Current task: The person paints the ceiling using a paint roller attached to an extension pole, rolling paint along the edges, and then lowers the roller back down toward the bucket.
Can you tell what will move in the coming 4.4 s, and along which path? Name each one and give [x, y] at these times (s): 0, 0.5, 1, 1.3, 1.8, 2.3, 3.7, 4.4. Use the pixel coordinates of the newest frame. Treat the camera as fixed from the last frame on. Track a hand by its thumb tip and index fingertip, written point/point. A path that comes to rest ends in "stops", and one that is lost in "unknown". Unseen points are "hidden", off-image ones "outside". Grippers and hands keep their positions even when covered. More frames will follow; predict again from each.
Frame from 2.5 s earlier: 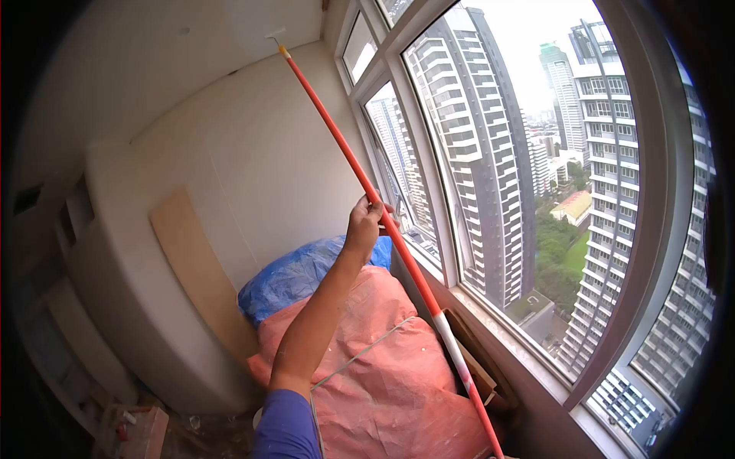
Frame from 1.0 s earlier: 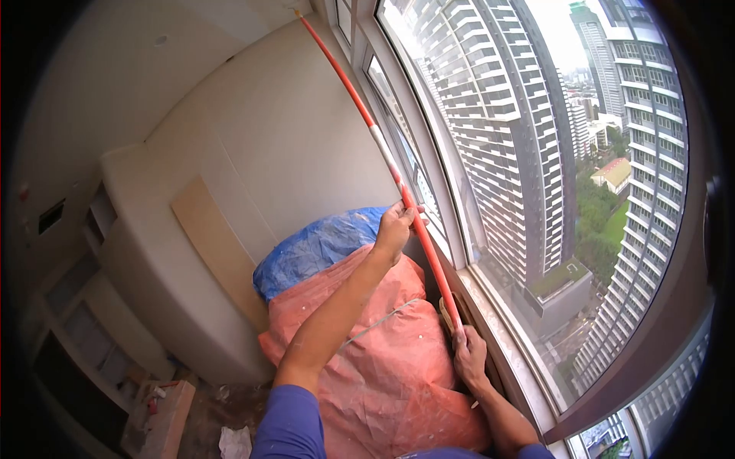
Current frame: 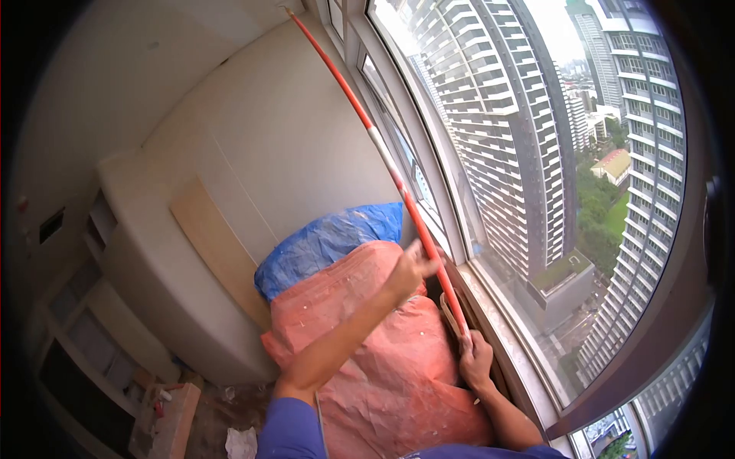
paint roller on orange and white extension pole: [376, 135] [420, 193] [420, 196] [397, 154] [376, 105] [393, 134] [383, 100] [380, 101]
left hand: [437, 255]/[436, 240] [482, 376]/[478, 325] [479, 373]/[478, 324] [463, 307]/[461, 274] [427, 202]/[427, 193] [459, 281]/[459, 252] [433, 189]/[432, 186] [432, 192]/[432, 191]
right hand: [463, 333]/[463, 335] [496, 405]/[493, 404] [493, 405]/[492, 408] [480, 364]/[480, 369] [457, 285]/[458, 294] [478, 346]/[478, 350] [462, 273]/[463, 281] [464, 279]/[466, 289]

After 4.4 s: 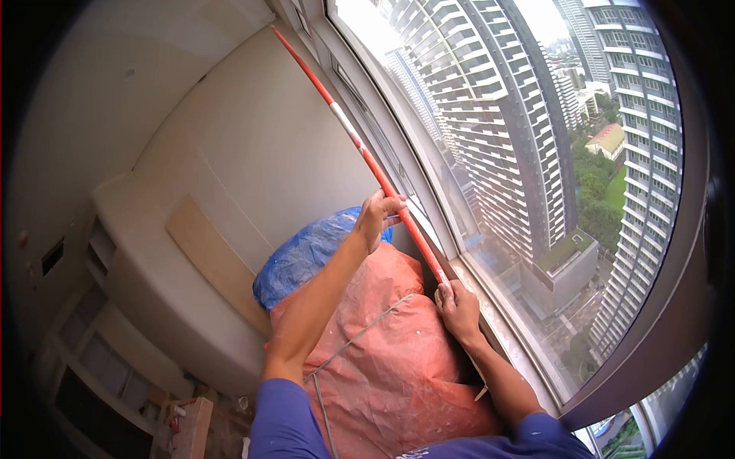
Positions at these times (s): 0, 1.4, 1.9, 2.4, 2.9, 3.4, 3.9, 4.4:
paint roller on orange and white extension pole: [336, 109] [321, 110] [352, 144] [391, 196] [367, 163] [417, 210] [413, 192] [402, 187]
left hand: [397, 197]/[400, 194] [380, 188]/[380, 187] [431, 309]/[431, 267] [460, 410]/[468, 338] [451, 372]/[452, 309] [473, 436]/[485, 362] [478, 414]/[483, 342] [471, 407]/[473, 337]
right hand: [443, 281]/[446, 291] [422, 274]/[425, 282] [468, 360]/[468, 364] [494, 415]/[493, 413] [484, 395]/[484, 397] [507, 431]/[505, 429] [506, 420]/[506, 421] [502, 416]/[501, 419]

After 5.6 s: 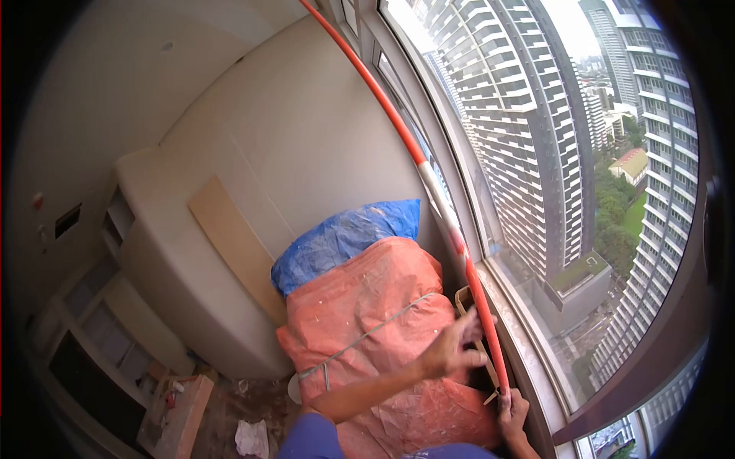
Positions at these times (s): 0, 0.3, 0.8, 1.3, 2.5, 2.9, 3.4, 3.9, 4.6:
paint roller on orange and white extension pole: [427, 172] [394, 126] [372, 95] [374, 113] [426, 212] [383, 159] [356, 115] [351, 109] [356, 122]
left hand: [484, 360]/[485, 304] [456, 263]/[459, 241] [416, 164]/[421, 168] [429, 223]/[434, 213] [478, 356]/[477, 349] [440, 285]/[443, 280] [400, 195]/[401, 191] [394, 181]/[398, 180] [412, 231]/[413, 218]
right hand: [504, 395]/[502, 399] [482, 339]/[482, 345] [456, 260]/[459, 270] [465, 311]/[466, 317] [497, 421]/[495, 422] [469, 377]/[469, 381] [437, 293]/[439, 301] [427, 273]/[431, 282] [442, 316]/[443, 324]

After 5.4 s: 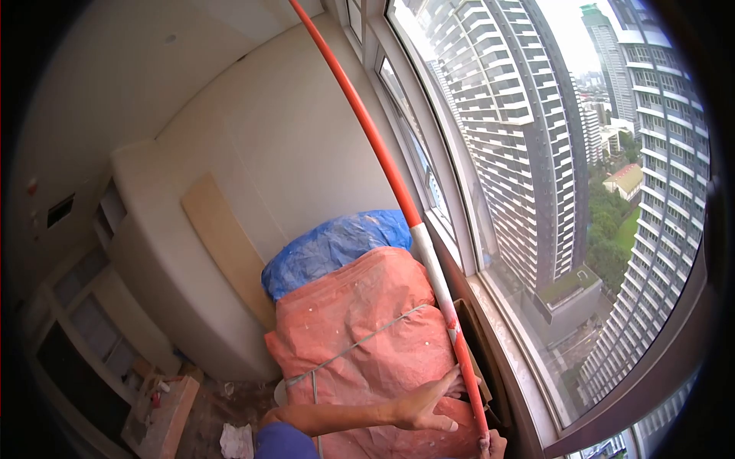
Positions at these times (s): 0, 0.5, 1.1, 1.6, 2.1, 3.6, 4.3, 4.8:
paint roller on orange and white extension pole: [421, 235] [382, 162] [359, 112] [354, 118] [381, 168] [425, 375] [386, 434] outside
left hand: [456, 427]/[474, 367] [433, 304]/[435, 276] [401, 186]/[402, 189] [396, 195]/[397, 194] [432, 323]/[438, 289] [362, 314]/[383, 331] [328, 394]/[353, 404] [308, 436]/[324, 441]
right hand: [483, 437]/[482, 437] [458, 371]/[459, 376] [429, 280]/[433, 289] [424, 286]/[428, 294] [458, 377]/[458, 381] outside [404, 453]/outside outside

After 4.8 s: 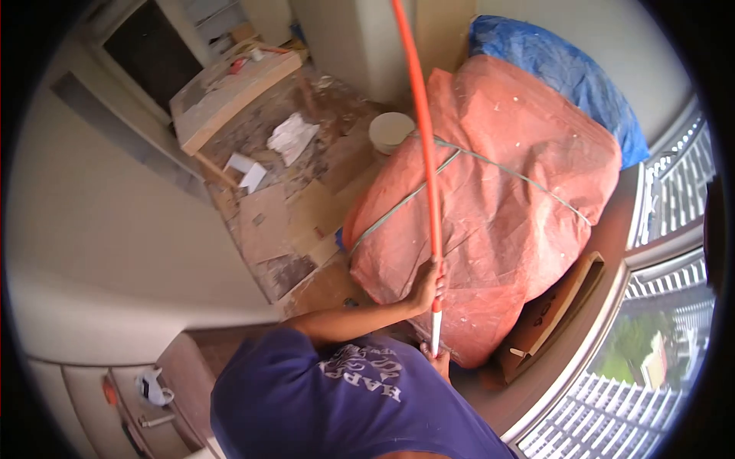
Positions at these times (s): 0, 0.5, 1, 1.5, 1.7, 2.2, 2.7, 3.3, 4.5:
paint roller on orange and white extension pole: [436, 320] [378, 319] [380, 324] [377, 309] [384, 283] [398, 188] [467, 153] [441, 191] [353, 250]
left hand: [434, 257]/[440, 274] [382, 275]/[382, 278] [386, 281]/[386, 287] [388, 267]/[387, 277] [392, 244]/[393, 257] [356, 228]/[363, 234] [279, 279]/[279, 283] [272, 282]/[272, 282] [243, 220]/[245, 220]
right hand: [422, 344]/[428, 358] [377, 354]/[379, 359] [372, 365]/[375, 377] [361, 356]/[374, 361] [369, 335]/[379, 336] [434, 225]/[439, 229] [524, 167]/[521, 161] [461, 203]/[463, 202] [344, 245]/[350, 248]

